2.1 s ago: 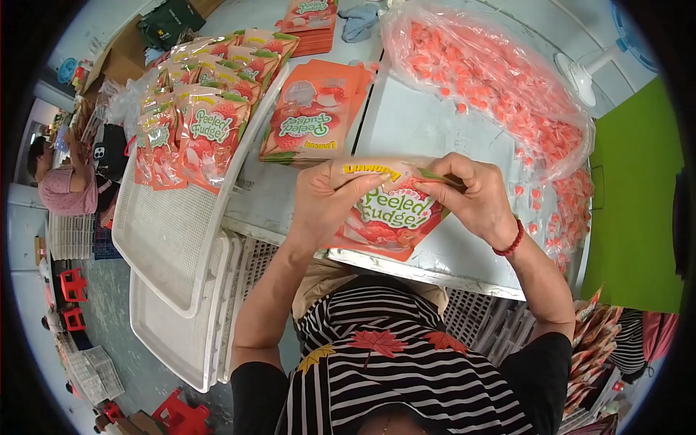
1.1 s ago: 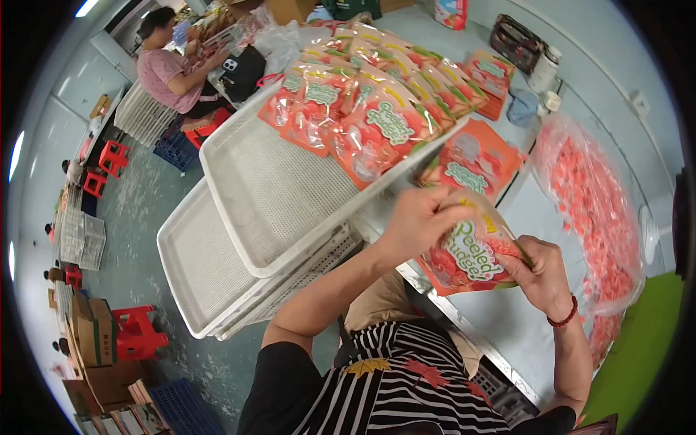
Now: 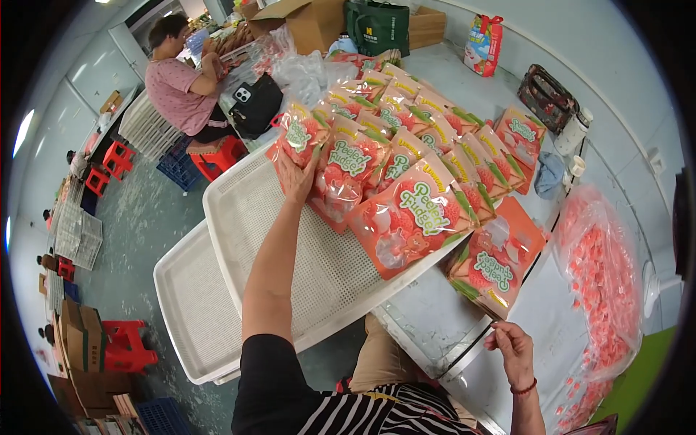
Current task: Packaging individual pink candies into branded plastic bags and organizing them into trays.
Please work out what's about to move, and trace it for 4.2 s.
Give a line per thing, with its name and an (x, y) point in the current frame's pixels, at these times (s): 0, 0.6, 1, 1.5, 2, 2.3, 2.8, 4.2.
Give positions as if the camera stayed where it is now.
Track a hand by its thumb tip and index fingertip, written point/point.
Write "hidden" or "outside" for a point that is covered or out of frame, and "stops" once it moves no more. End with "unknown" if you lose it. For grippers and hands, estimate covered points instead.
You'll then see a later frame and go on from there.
pink Peeled Fudge pouch: (299, 136) (300, 124) (309, 168) stops
pink Peeled Fudge pouch: (498, 259) (498, 259) (498, 259) (498, 259) (506, 276) (544, 314) (539, 317) (535, 372)
left hand: (318, 156)/(278, 146) (318, 145)/(285, 130) (443, 242)/(453, 213) (468, 291)/(479, 289) (487, 297)/(482, 290) (520, 359)/(516, 355) (524, 370)/(521, 365) (506, 422)/(542, 400)
right hand: (497, 333)/(492, 326) (479, 421)/(464, 425) outside (529, 417)/outside (481, 395)/(468, 397) (525, 371)/(534, 363) (520, 380)/(529, 370) (549, 371)/(547, 359)

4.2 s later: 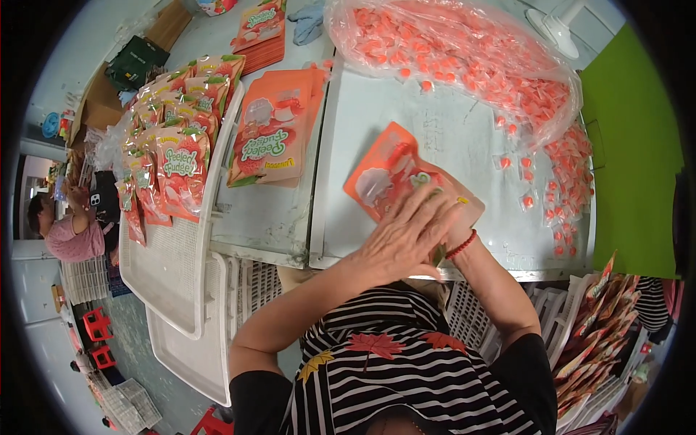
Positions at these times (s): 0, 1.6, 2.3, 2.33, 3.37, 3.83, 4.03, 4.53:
pink Peeled Fudge pouch: (405, 185) (343, 197) (315, 216) (315, 219) (298, 225) (289, 230) (282, 236) (273, 237)
handful of wrapped pink candies: hidden hidden hidden hidden (387, 115) (356, 152) stops
left hand: (436, 260)/(448, 208) (365, 218)/(345, 159) (337, 234)/(305, 181) (335, 236)/(302, 184) (322, 243)/(277, 198) (314, 245)/(268, 204) (308, 250)/(261, 212) (299, 251)/(251, 215)
right hand: (423, 170)/(403, 162) (473, 67)/(491, 55) (451, 122)/(451, 100) (455, 118)/(457, 95) (364, 112)/(375, 87) (390, 141)/(389, 125) (433, 136)/(432, 121) (347, 159)/(351, 126)

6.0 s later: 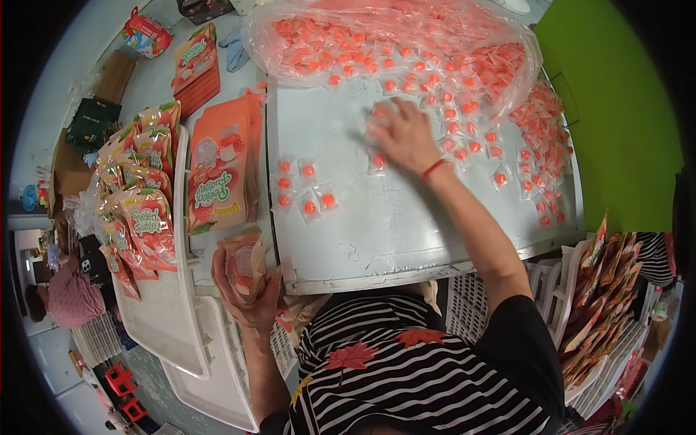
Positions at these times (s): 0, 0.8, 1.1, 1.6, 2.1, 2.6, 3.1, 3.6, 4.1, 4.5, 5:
pink Peeled Fudge pouch: (246, 268) (248, 262) (257, 261) (275, 260) (289, 223) (287, 216) (234, 234) (226, 254) (259, 223) (266, 215) (227, 258)
handful of wrapped pink candies: hidden (453, 149) (433, 160) (406, 173) (405, 182) (315, 177) hidden hidden hidden hidden hidden
handful of wrapped pink candies: (302, 188) (302, 188) (302, 188) (302, 188) (302, 188) (302, 188) (302, 188) (304, 173) (297, 150) (284, 190) hidden
right hand: (374, 129)/(381, 109) (466, 132)/(464, 125) (501, 138)/(488, 129) (384, 193)/(385, 155) (383, 185)/(389, 179) (296, 150)/(291, 151) (320, 188)/(323, 153) (287, 201)/(286, 176) (290, 109)/(277, 129) (305, 133)/(285, 152) (328, 173)/(337, 141)

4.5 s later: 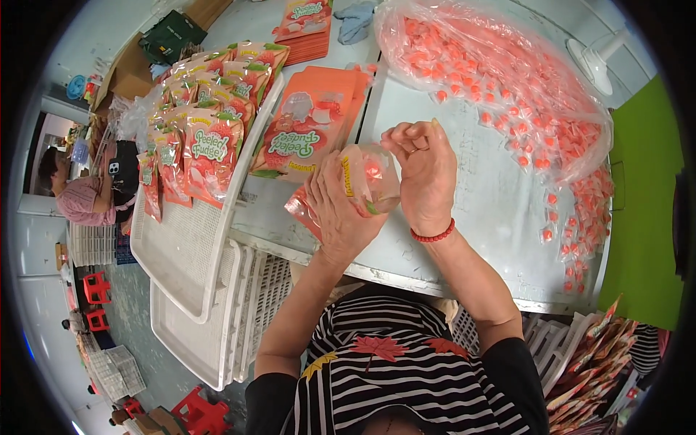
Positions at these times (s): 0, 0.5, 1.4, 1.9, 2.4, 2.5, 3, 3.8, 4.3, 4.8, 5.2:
pink Peeled Fudge pouch: (353, 185) (300, 208) (325, 184) (324, 186) (320, 184) (280, 184) (287, 201) (332, 257) (330, 257) (318, 259) (282, 270)
handful of wrapped pink candies: (424, 160) (419, 158) (416, 149) (367, 175) hidden hidden hidden hidden hidden hidden hidden
left hand: (386, 195)/(336, 153) (349, 218)/(279, 187) (383, 199)/(310, 155) (391, 195)/(325, 152) (381, 197)/(300, 153) (360, 198)/(264, 160) (355, 214)/(284, 186) (333, 207)/(338, 198) (344, 215)/(353, 207) (347, 222)/(347, 217) (319, 228)/(321, 222)
right hand: (438, 128)/(411, 136) (412, 172)/(431, 146) (409, 104)/(403, 122) (357, 143)/(368, 143) (380, 119)/(359, 117) (433, 103)/(405, 102) (373, 233)/(386, 195) (408, 219)/(421, 219) (393, 223)/(403, 209) (363, 235)/(386, 224) (340, 244)/(361, 230)

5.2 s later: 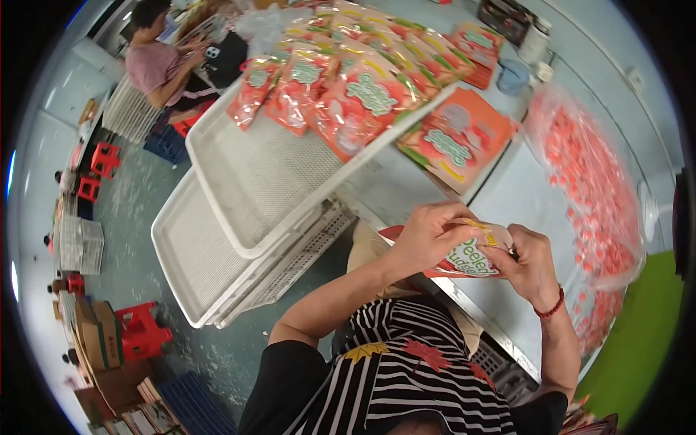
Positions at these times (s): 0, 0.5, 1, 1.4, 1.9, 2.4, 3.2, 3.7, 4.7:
pink Peeled Fudge pouch: (462, 252) (379, 194) (319, 102) (328, 96) (317, 105) (324, 106) stops
pink Peeled Fudge pouch: (457, 138) (457, 138) (457, 138) (457, 138) (457, 138) (457, 138) (490, 152) (499, 180) (521, 243)
left hand: (474, 231)/(473, 227) (381, 174)/(384, 169) (336, 144)/(274, 107) (347, 141)/(298, 97) (368, 135)/(342, 95) (423, 169)/(433, 159) (486, 205)/(482, 187) (504, 212)/(514, 200) (518, 291)/(533, 278)
right hand: (482, 252)/(498, 249) (431, 212)/(434, 193) (342, 88)/(351, 83) (386, 104)/(388, 93) (455, 244)/(455, 235) (457, 250)/(459, 244) (493, 202)/(492, 200) (502, 219)/(509, 215) (527, 261)/(526, 244)

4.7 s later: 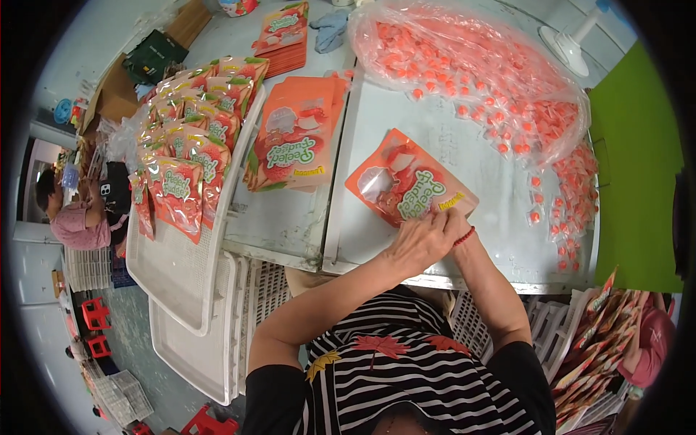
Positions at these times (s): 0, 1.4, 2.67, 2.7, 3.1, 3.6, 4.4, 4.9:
pink Peeled Fudge pouch: (411, 187) (328, 216) (286, 218) (286, 216) (283, 219) (280, 215) stops
handful of wrapped pink candies: hidden (456, 141) (431, 170) (427, 174) (394, 213) stops
handful of wrapped pink candies: hidden hidden hidden hidden hidden (416, 122) (417, 138) (417, 138)
left hand: (443, 234)/(452, 212) (354, 235)/(319, 189) (314, 237)/(262, 199) (314, 238)/(262, 200) (313, 235)/(257, 196) (309, 228)/(253, 189) (295, 236)/(245, 202) (305, 234)/(248, 202)
right hand: (433, 199)/(421, 183) (434, 141)/(442, 127) (412, 183)/(416, 155) (406, 189)/(409, 162) (411, 145)/(418, 118) (413, 125)/(419, 106) (472, 122)/(469, 117) (485, 136)/(487, 129)

